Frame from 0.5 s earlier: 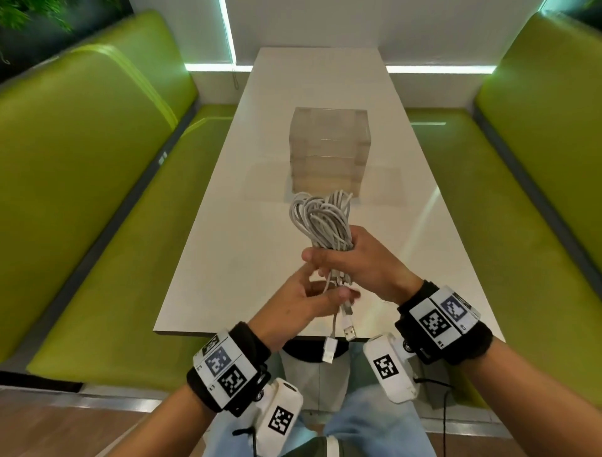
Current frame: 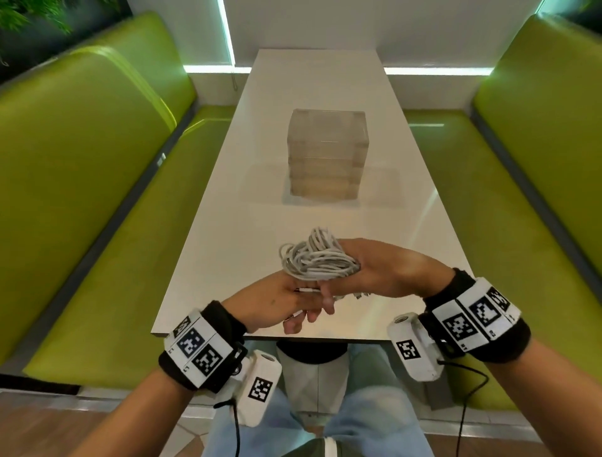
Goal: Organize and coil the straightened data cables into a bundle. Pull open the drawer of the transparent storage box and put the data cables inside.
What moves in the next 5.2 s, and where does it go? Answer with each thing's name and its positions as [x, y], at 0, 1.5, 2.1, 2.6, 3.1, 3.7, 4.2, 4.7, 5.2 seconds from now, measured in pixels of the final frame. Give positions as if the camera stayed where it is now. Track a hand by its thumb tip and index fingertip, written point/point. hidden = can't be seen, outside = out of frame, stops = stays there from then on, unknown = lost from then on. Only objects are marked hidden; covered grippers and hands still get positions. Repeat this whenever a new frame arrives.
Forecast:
bundle of white data cables: [319, 263] [280, 252] [243, 209] [275, 241] [274, 241] [280, 240] [282, 238] [301, 244] [317, 267]
transparent storage box with drawers: [327, 155] [327, 155] [324, 149] [323, 201] stops
clear drawer with yellow handle: [325, 185] [325, 185] [318, 186] [322, 246] [323, 253] [320, 276] [321, 293] stops
left hand: [327, 297]/[330, 307] [295, 229]/[282, 222] [263, 183]/[247, 178] [301, 238]/[310, 203] [299, 241]/[310, 204] [304, 237]/[311, 204] [305, 233]/[311, 203] [286, 198]/[305, 208] [317, 205]/[294, 164]
right hand: [321, 287]/[322, 289] [265, 273]/[267, 282] [291, 160]/[307, 150] [353, 222]/[345, 202] [327, 277]/[320, 268] [321, 311]/[316, 296] [329, 327]/[321, 313] [278, 267]/[285, 212] [322, 284]/[323, 268]

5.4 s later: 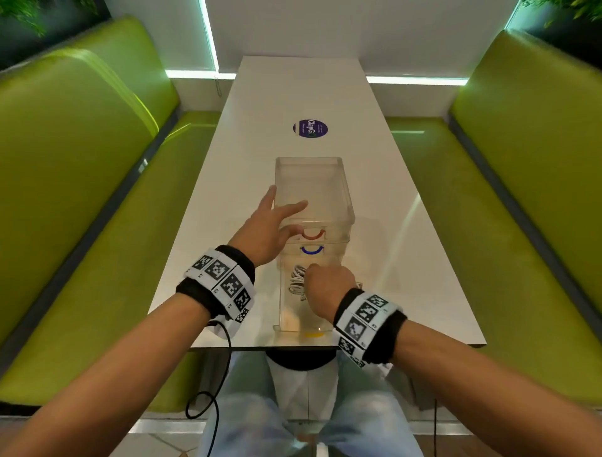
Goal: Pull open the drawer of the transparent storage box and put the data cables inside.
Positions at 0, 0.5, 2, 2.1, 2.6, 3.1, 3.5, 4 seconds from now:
bundle of white data cables: [302, 281] [332, 275] [308, 273] [309, 272] [305, 273] [305, 277] [297, 274] [293, 266]
clear drawer with yellow handle: [309, 303] [308, 302] [314, 285] [314, 284] [310, 284] [310, 286] [305, 275] [305, 264]
right hand: [315, 284]/[315, 276] [309, 278]/[317, 269] [287, 328]/[289, 290] [288, 312]/[288, 293] [311, 304]/[296, 290] [312, 326]/[318, 292] [325, 290]/[312, 270] [329, 276]/[316, 272]

